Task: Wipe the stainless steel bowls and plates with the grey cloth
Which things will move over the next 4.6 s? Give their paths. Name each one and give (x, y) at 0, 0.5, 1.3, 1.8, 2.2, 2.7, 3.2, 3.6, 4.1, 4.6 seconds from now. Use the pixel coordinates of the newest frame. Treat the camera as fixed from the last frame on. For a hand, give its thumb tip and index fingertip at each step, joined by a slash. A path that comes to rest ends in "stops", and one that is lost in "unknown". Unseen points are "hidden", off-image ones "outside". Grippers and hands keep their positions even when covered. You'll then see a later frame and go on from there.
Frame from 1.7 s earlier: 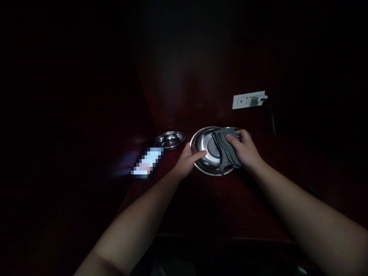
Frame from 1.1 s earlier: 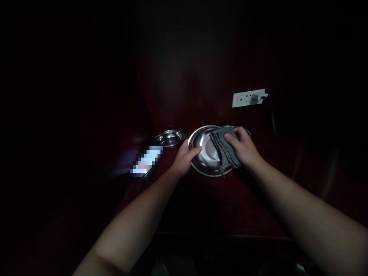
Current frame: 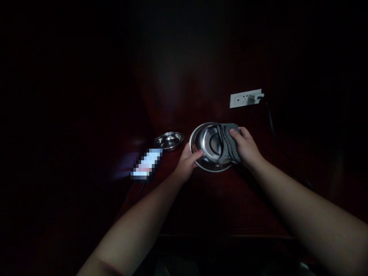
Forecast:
left hand: (204, 152)/(201, 142) (202, 149)/(200, 141) (202, 149)/(200, 139) (202, 149)/(199, 140) (199, 147)/(197, 139) stops
right hand: (231, 130)/(230, 132) (232, 130)/(230, 131) (224, 136)/(223, 129) (230, 131)/(224, 129) (229, 131)/(223, 128) (227, 132)/(221, 128) (224, 136)/(221, 128) (221, 139)/(221, 129) stops

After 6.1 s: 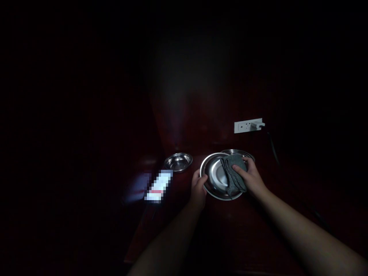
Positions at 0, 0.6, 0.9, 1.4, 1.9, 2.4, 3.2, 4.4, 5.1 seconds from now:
grey cloth: (235, 174) (233, 171) (233, 172) (231, 173) (226, 171) (227, 170) (232, 170) (232, 173) (236, 166)
right hand: (233, 166)/(238, 160) (232, 165)/(239, 163) (232, 165)/(238, 163) (232, 166)/(236, 163) (233, 164)/(231, 162) (234, 162)/(234, 162) (231, 164)/(236, 159) (232, 164)/(236, 160) (241, 158)/(241, 158)

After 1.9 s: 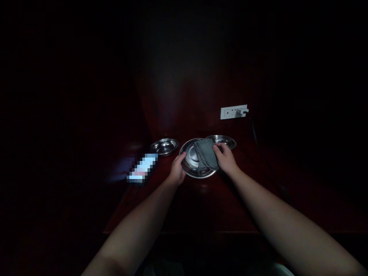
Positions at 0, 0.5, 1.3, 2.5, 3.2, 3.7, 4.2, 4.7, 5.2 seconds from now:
large stainless steel plate: (199, 159) (197, 157) (200, 157) (202, 159) (204, 153) (202, 157) (203, 160) (207, 156) (204, 157)
grey cloth: (207, 153) (207, 153) (213, 153) (212, 155) (217, 149) (214, 152) (214, 154) (219, 150) (214, 153)
left hand: (185, 153)/(188, 151) (185, 153)/(187, 150) (192, 156)/(191, 150) (192, 156)/(192, 152) (192, 157)/(193, 152) (193, 156)/(193, 151) (192, 156)/(192, 151) (194, 159)/(195, 152) (198, 164)/(193, 150)
right hand: (213, 146)/(213, 146) (214, 145)/(215, 146) (211, 147)/(217, 143) (211, 147)/(217, 144) (221, 141)/(222, 143) (216, 144)/(220, 143) (214, 145)/(217, 144) (221, 141)/(223, 142) (209, 148)/(220, 143)

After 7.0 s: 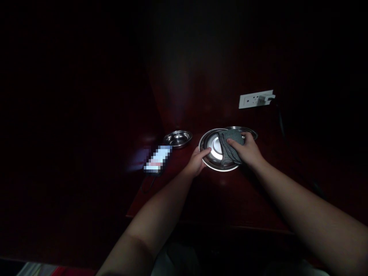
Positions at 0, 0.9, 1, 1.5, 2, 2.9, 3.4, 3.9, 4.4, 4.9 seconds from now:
left hand: (212, 149)/(211, 143) (209, 148)/(209, 144) (208, 147)/(209, 144) (206, 147)/(209, 144) (204, 147)/(208, 145) (205, 147)/(208, 145) (205, 147)/(208, 146) (206, 147)/(208, 146) (206, 147)/(208, 146) (201, 144)/(208, 144)

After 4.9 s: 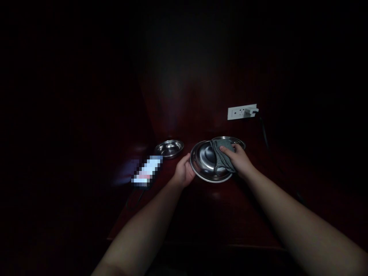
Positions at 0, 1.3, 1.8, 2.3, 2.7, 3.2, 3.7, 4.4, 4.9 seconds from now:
left hand: (192, 155)/(200, 154) (201, 161)/(203, 156) stops

